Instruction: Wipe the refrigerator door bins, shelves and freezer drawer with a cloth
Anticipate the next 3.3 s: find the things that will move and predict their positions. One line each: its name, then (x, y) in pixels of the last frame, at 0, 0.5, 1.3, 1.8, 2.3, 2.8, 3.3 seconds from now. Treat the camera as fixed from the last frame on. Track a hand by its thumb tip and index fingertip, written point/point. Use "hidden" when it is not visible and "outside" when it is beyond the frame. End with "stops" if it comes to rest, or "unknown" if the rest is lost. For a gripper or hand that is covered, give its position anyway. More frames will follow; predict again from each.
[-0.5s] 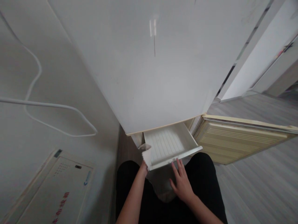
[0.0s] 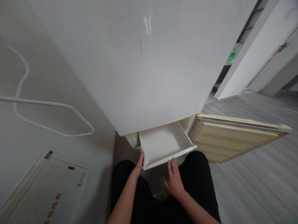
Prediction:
white cloth: (140, 151) (148, 154) (164, 161) (165, 139) (163, 152) (160, 166) (160, 164)
white plastic freezer drawer: (165, 146) (164, 144) (164, 144) (161, 134) (160, 133) stops
right hand: (167, 178)/(169, 161) (166, 180)/(169, 161) (169, 165)/(173, 156) (165, 166)/(169, 153) (162, 169)/(161, 161) (163, 165)/(165, 167) (164, 164)/(165, 167)

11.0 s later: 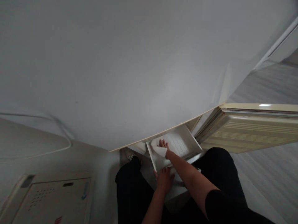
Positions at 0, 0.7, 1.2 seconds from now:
white cloth: hidden (174, 143) (157, 147)

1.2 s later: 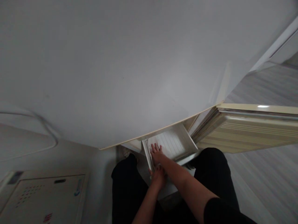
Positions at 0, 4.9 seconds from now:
white cloth: (154, 146) (171, 152)
white plastic freezer drawer: (170, 148) (167, 154)
left hand: (165, 174)/(165, 166) (120, 168)/(120, 174)
right hand: (154, 166)/(149, 150) (175, 149)/(167, 149)

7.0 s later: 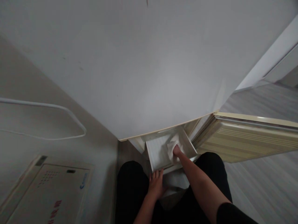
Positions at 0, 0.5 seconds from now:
white cloth: (173, 149) (156, 150)
left hand: (166, 189)/(162, 170) (163, 180)/(164, 169)
right hand: (172, 145)/(170, 148) (159, 166)/(152, 154)

